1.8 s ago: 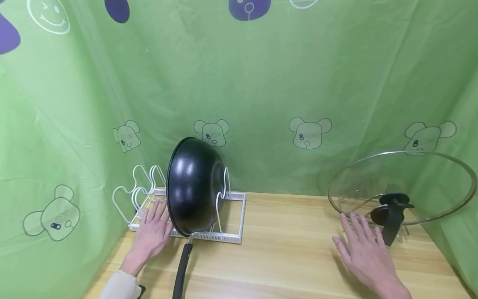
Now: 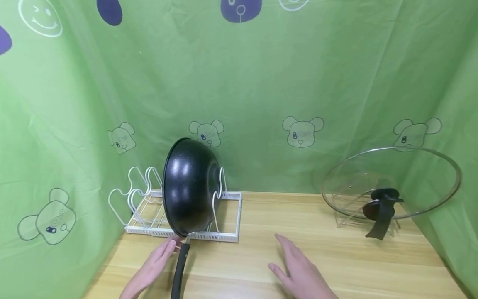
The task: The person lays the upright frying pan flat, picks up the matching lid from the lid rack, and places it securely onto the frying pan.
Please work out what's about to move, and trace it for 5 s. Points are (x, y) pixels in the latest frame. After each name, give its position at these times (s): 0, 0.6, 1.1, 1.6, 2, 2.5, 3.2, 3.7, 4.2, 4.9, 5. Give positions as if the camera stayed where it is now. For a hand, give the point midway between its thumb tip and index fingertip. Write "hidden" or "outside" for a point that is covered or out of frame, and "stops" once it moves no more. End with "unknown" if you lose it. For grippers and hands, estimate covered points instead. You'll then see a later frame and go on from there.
left hand: (191, 237) (193, 237) (202, 239) stops
right hand: (284, 246) (259, 256) (240, 264) (216, 277) (198, 282) (186, 289) (180, 289) (178, 290) (177, 285) stops

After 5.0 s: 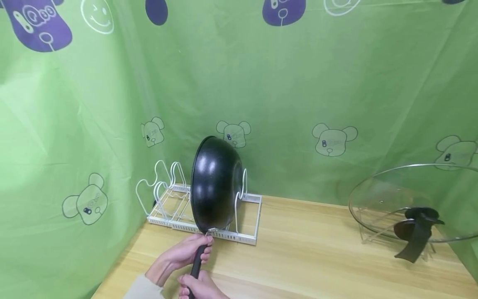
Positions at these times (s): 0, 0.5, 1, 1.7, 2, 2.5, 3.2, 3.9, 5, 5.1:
black frying pan: (216, 185) (214, 180) (210, 171) (205, 159) (205, 157) (216, 158) (239, 163) (263, 173) (298, 181) (296, 177)
left hand: (223, 241) (221, 238) (220, 234) (225, 229) (228, 232) (243, 237) (266, 247) (277, 261) (298, 263) (298, 261)
right hand: (197, 282) (195, 280) (194, 276) (204, 268) (211, 266) (226, 267) (245, 268) (261, 279) (270, 290) (270, 292)

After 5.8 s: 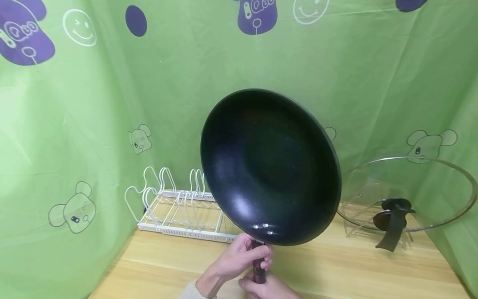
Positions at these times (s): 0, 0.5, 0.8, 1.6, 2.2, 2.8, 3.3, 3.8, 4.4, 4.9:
black frying pan: (271, 167) (275, 167) (280, 168) (269, 169) (273, 173) (274, 179) (273, 177) (275, 187) (281, 199) (285, 208)
left hand: (281, 249) (282, 250) (285, 251) (283, 251) (288, 254) (286, 255) (279, 256) (272, 263) (266, 271) (262, 277)
right hand: (259, 286) (256, 283) (257, 280) (260, 287) (264, 293) (265, 298) outside (301, 267) (338, 220) (350, 185)

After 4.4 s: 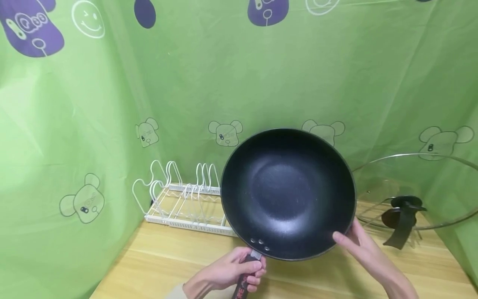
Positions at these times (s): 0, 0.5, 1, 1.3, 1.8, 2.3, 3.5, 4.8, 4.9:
black frying pan: (288, 194) (292, 204) (297, 209) (297, 209) (303, 207) (313, 209) (311, 228) (311, 241) (311, 242)
left hand: (273, 265) (268, 271) (267, 275) (266, 273) (264, 271) (259, 265) (243, 240) stops
right hand: (346, 217) (359, 182) unknown

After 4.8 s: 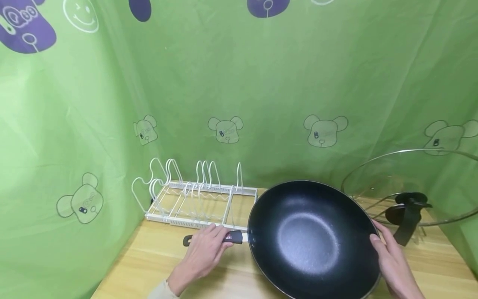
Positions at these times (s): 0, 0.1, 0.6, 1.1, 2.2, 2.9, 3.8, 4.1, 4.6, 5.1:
left hand: (244, 236) (244, 235) (245, 235) (246, 237) (247, 230) (246, 230) (273, 223) (302, 220) (346, 217) (367, 203)
right hand: (383, 224) (383, 225) (384, 230) (380, 233) (372, 232) (368, 232) (397, 224) (418, 222) (433, 223) (427, 224)

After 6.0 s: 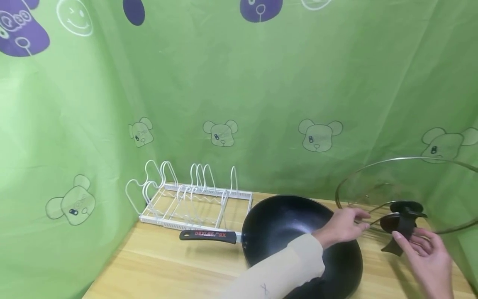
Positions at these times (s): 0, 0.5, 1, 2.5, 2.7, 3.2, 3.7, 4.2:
glass lid with black handle: (412, 198) (412, 198) (412, 198) (413, 198) (414, 196) (429, 185) (442, 173) (443, 162)
left hand: (381, 220) (385, 222) stops
right hand: (412, 232) (413, 232) (409, 229) (406, 228) (407, 226) (419, 219) (432, 212) (434, 206)

